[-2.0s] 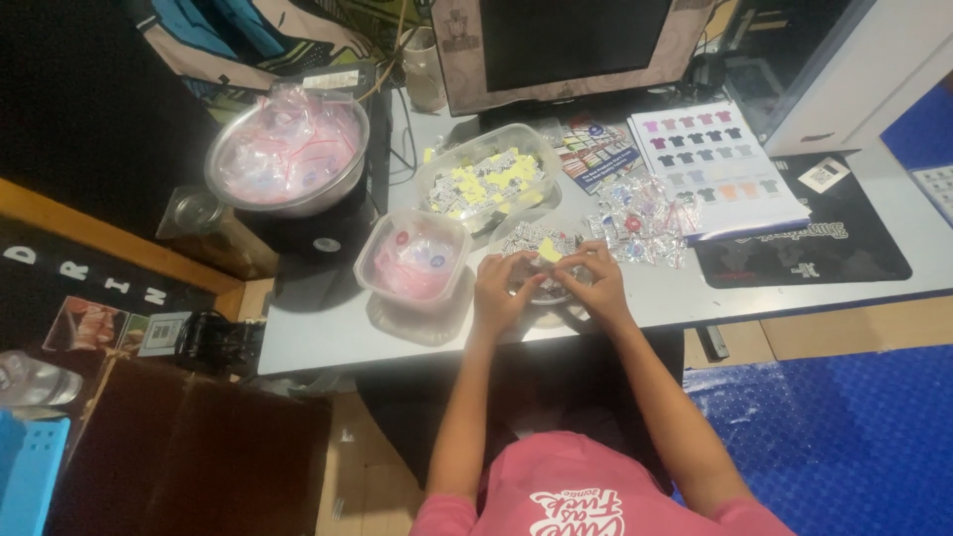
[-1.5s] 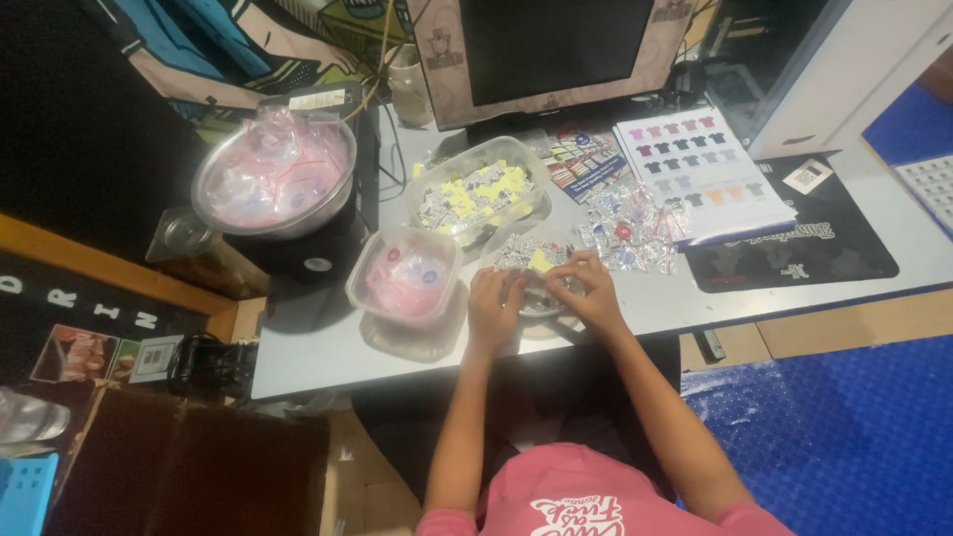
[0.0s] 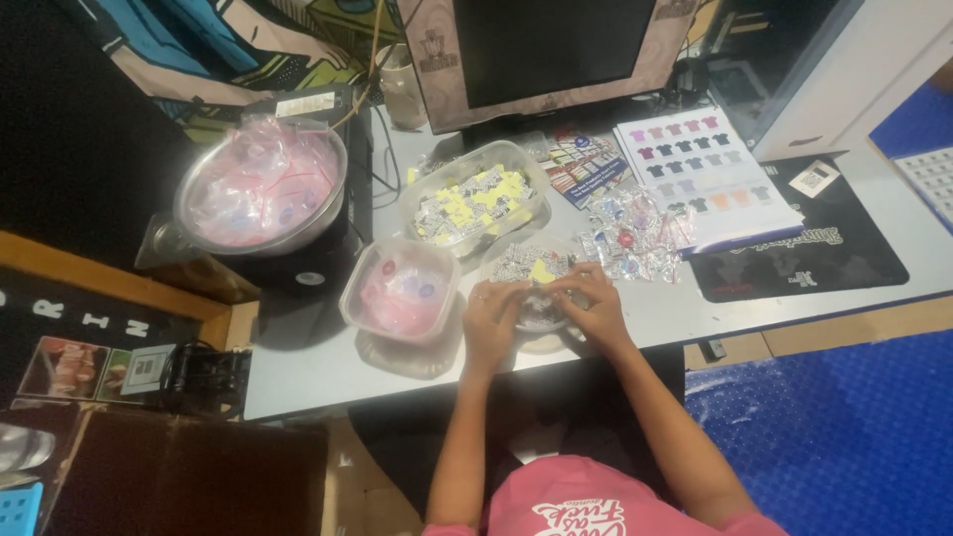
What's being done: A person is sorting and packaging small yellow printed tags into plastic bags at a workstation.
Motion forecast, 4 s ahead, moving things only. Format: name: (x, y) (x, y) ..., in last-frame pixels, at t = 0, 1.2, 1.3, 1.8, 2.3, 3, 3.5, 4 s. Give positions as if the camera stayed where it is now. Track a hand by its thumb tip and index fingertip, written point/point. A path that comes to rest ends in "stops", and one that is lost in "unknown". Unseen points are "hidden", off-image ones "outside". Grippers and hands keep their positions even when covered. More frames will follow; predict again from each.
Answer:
left hand: (525, 294)/(527, 287) (509, 291)/(508, 291) (510, 290)/(508, 289) (516, 294)/(508, 279) (524, 297)/(508, 278) (564, 329)/(563, 298) (547, 320)/(523, 286) (541, 301)/(510, 271)
right hand: (551, 295)/(548, 288) (540, 308)/(544, 292) (544, 301)/(547, 295) (551, 294)/(551, 288) (548, 298)/(547, 294) (549, 305)/(551, 304) (574, 285)/(556, 289) (553, 298)/(555, 293)

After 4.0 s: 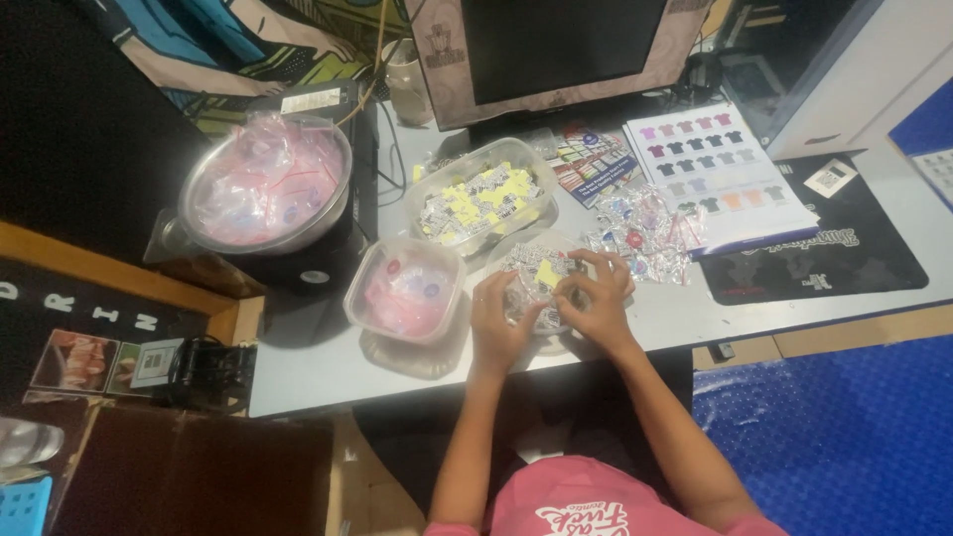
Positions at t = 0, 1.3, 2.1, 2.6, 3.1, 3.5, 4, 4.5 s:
left hand: (547, 303)/(515, 272) (561, 321)/(540, 287) (559, 324)/(543, 290) (551, 319)/(526, 282) (539, 314)/(515, 277) (538, 312)/(516, 278) (535, 310)/(508, 276) (529, 308)/(507, 278)

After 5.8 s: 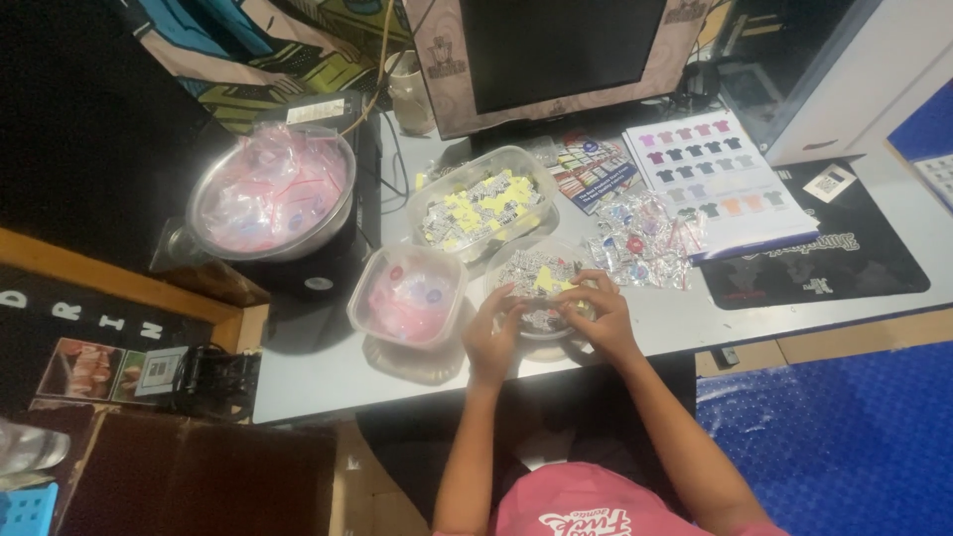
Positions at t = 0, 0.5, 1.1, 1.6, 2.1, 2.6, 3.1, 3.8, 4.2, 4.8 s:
left hand: (527, 308)/(511, 286) (533, 305)/(528, 297) (531, 306)/(519, 291) (515, 299)/(519, 293) (562, 333)/(558, 305) (538, 323)/(504, 291) (554, 324)/(527, 291) (563, 327)/(544, 291) (564, 329)/(545, 290) (565, 331)/(552, 293)
right hand: (556, 308)/(558, 302) (558, 307)/(562, 304) (555, 309)/(558, 306) (557, 307)/(563, 307) (556, 316)/(561, 317) (554, 312)/(540, 308) (557, 296)/(558, 304) (576, 290)/(577, 290) (558, 304)/(565, 296) (552, 312)/(562, 300)

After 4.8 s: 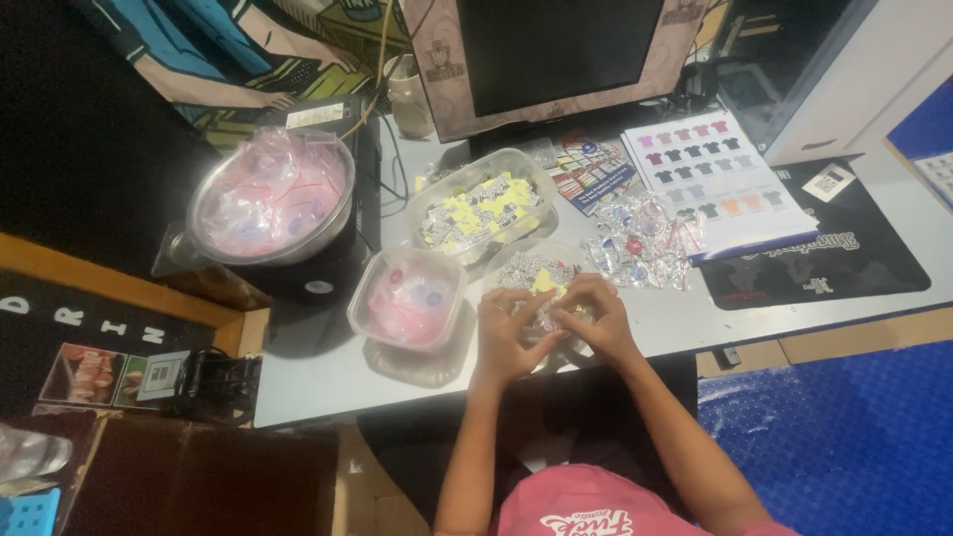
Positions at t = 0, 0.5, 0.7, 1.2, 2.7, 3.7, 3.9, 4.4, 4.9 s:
left hand: (565, 332)/(552, 294) (534, 314)/(516, 287) (533, 316)/(501, 281) (538, 316)/(513, 279) (534, 314)/(503, 280) (527, 304)/(524, 298) (531, 304)/(528, 303) (535, 313)/(527, 298) (530, 306)/(525, 304)

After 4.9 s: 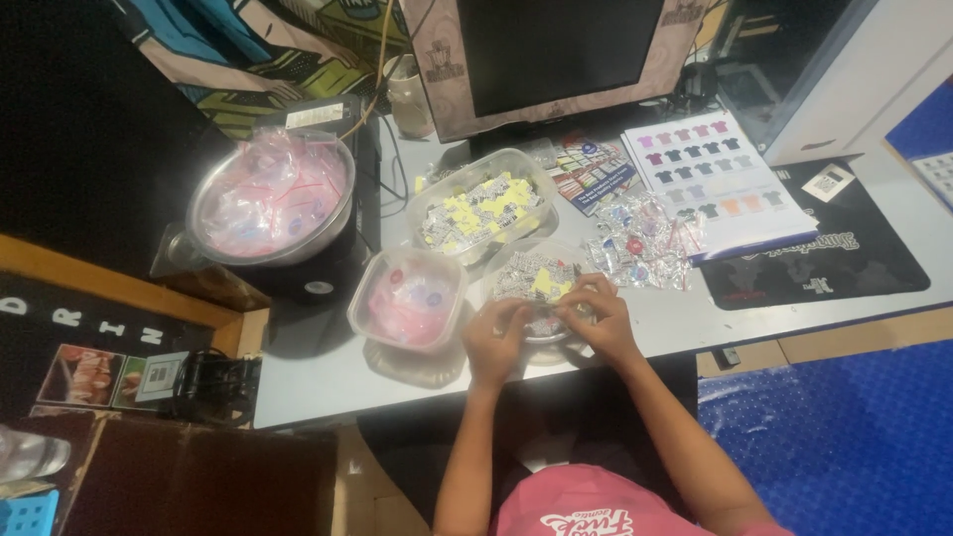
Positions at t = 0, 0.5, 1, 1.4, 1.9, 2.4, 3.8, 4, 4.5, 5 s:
left hand: (531, 307)/(525, 304) (532, 307)/(524, 298) (539, 309)/(535, 302) (530, 310)/(529, 309) (534, 309)/(531, 307) (538, 313)/(530, 316) (539, 316)/(531, 314) (541, 318)/(536, 316) (550, 325)/(536, 308) (550, 320)/(546, 320)
right hand: (556, 312)/(561, 309) (556, 316)/(563, 313) (556, 318)/(561, 311) (556, 313)/(558, 312) (560, 311)/(559, 308) (571, 298)/(574, 295) (546, 318)/(548, 313) (546, 315)/(548, 314) (559, 306)/(561, 303) (555, 312)/(558, 310)

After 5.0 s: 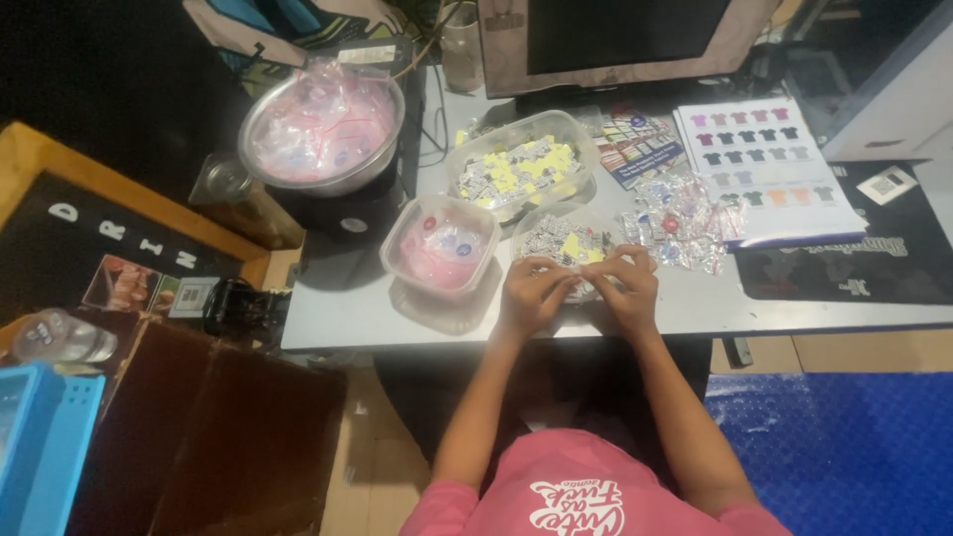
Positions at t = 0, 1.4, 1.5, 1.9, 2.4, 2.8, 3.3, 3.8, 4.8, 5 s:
small clear zip bag with yellow printed tags: (579, 268) (578, 259) (578, 259) (583, 261) (587, 258) (584, 254) (585, 252) (593, 247) hidden hidden
left hand: (577, 278)/(573, 278) (556, 266)/(552, 237) (564, 272)/(560, 238) (572, 278)/(570, 243) (586, 287)/(577, 289) (587, 288)/(581, 282) (600, 310)/(592, 290) (594, 293)/(586, 280) (448, 245)/(432, 233) (441, 265)/(438, 261)
right hand: (582, 273)/(585, 271) (592, 258)/(581, 242) (594, 259)/(581, 245) (597, 271)/(584, 238) (605, 275)/(584, 235) (607, 276)/(584, 234) (603, 270)/(586, 240) (590, 253)/(597, 241) (607, 270)/(587, 251) (608, 272)/(585, 254)

